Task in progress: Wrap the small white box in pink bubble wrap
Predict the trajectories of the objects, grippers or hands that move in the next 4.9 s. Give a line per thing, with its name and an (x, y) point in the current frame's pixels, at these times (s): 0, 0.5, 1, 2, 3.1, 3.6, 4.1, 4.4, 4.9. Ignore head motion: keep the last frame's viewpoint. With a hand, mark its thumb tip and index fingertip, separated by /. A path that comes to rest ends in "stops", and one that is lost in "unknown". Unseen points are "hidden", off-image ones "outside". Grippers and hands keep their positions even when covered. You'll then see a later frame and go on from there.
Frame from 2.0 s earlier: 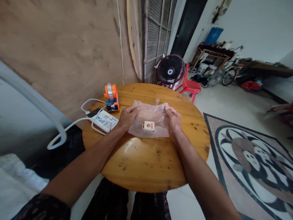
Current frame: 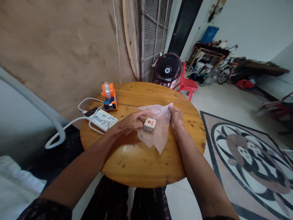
small white box with red logo: (150, 124) (150, 124) (150, 124) (150, 122) (184, 116) stops
pink bubble wrap sheet: (152, 126) (151, 127) (148, 128) stops
left hand: (143, 126)/(152, 115) (145, 130)/(154, 118) (151, 131)/(149, 120) (149, 134)/(149, 113) (149, 133)/(150, 113) (150, 133)/(149, 111) (148, 133)/(148, 114) (148, 129)/(147, 119) (147, 126)/(149, 121)
right hand: (170, 105)/(172, 111) (172, 108)/(174, 104) (154, 124)/(152, 128) (152, 128)/(150, 120) (182, 119)/(184, 115) (191, 123)/(190, 118) (149, 122)/(147, 116) (152, 117)/(151, 112) (155, 120)/(152, 112)

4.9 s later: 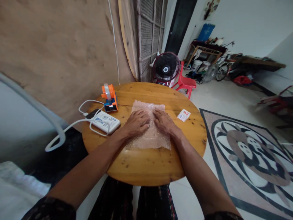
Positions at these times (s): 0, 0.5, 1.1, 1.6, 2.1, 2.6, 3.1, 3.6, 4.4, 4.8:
left hand: (148, 125)/(150, 120) (149, 130)/(146, 115) (144, 123)/(145, 116) (147, 126)/(149, 118) (150, 131)/(148, 118) (151, 131)/(149, 117) (151, 131)/(149, 117) (153, 119)/(153, 113) (151, 118)/(151, 110) (152, 121)/(148, 111)
right hand: (156, 119)/(153, 112) (151, 118)/(155, 112) (158, 115)/(158, 116) (160, 115)/(160, 115) (159, 115)/(159, 113) (152, 118)/(151, 118) (154, 116)/(155, 110) (155, 116)/(155, 111) (155, 115)/(157, 112) (156, 115)/(158, 111)

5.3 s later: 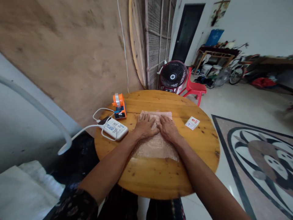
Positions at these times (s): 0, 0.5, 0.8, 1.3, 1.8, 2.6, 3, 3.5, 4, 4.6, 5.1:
left hand: (159, 129)/(155, 119) (154, 123)/(150, 115) (158, 131)/(158, 121) (157, 140)/(156, 121) (156, 139)/(156, 121) unknown
right hand: (158, 123)/(159, 117) (160, 122)/(163, 116) (161, 122)/(164, 116) (165, 123)/(167, 116) (169, 125)/(169, 123) (154, 128)/(149, 122) (161, 128)/(161, 119) (161, 129)/(161, 122) (162, 141)/(161, 122) (167, 140)/(162, 122) (187, 124)/(186, 112)

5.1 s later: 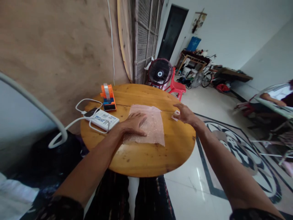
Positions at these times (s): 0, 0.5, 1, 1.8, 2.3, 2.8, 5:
small white box with red logo: (176, 115) (179, 113) (150, 117) (147, 120) (146, 121) (146, 121) (152, 121)
pink bubble wrap sheet: (146, 125) (146, 123) (146, 127) (145, 125) (145, 126) (144, 126) (152, 119)
left hand: (146, 136)/(147, 116) (146, 136)/(147, 116) (147, 136)/(148, 115) (146, 136)/(147, 111) (146, 136)/(146, 111) (145, 130)/(147, 112) (147, 118)/(145, 120)
right hand: (173, 116)/(173, 106) (177, 112)/(179, 110) (151, 122)/(149, 114) (149, 127)/(147, 115) (148, 126)/(146, 120) (148, 126)/(147, 117) unknown

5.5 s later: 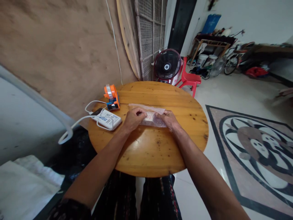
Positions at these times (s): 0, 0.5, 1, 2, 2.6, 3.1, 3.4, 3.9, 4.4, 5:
left hand: (146, 114)/(145, 116) (146, 115)/(146, 117) (147, 116)/(147, 118) (145, 117)/(145, 119) (134, 119)/(131, 124) (137, 120)/(134, 125) (138, 120)/(135, 119) (141, 120)/(139, 122) (143, 118)/(140, 122) (143, 118)/(143, 119)
right hand: (154, 114)/(155, 115) (154, 116)/(154, 116) (153, 116)/(151, 114) (147, 125)/(149, 119) stops

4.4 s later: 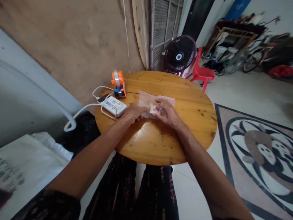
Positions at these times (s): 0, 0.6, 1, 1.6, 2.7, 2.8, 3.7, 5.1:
pink bubble wrap sheet: (154, 106) (156, 104) (156, 103) (156, 104) (159, 109) (159, 109) (157, 107) (153, 104)
left hand: (149, 108)/(145, 111) (149, 108)/(149, 109) (152, 107)/(151, 108) (150, 112)/(155, 112) (154, 114)/(156, 114) (154, 114)/(156, 114) (154, 113)/(156, 115) (153, 113)/(159, 102)
right hand: (152, 116)/(156, 110) (153, 114)/(156, 110) (154, 115)/(155, 112) (154, 115)/(155, 111) (168, 112)/(176, 102) (167, 113)/(173, 104) (164, 112)/(168, 114) (156, 107)/(156, 108)

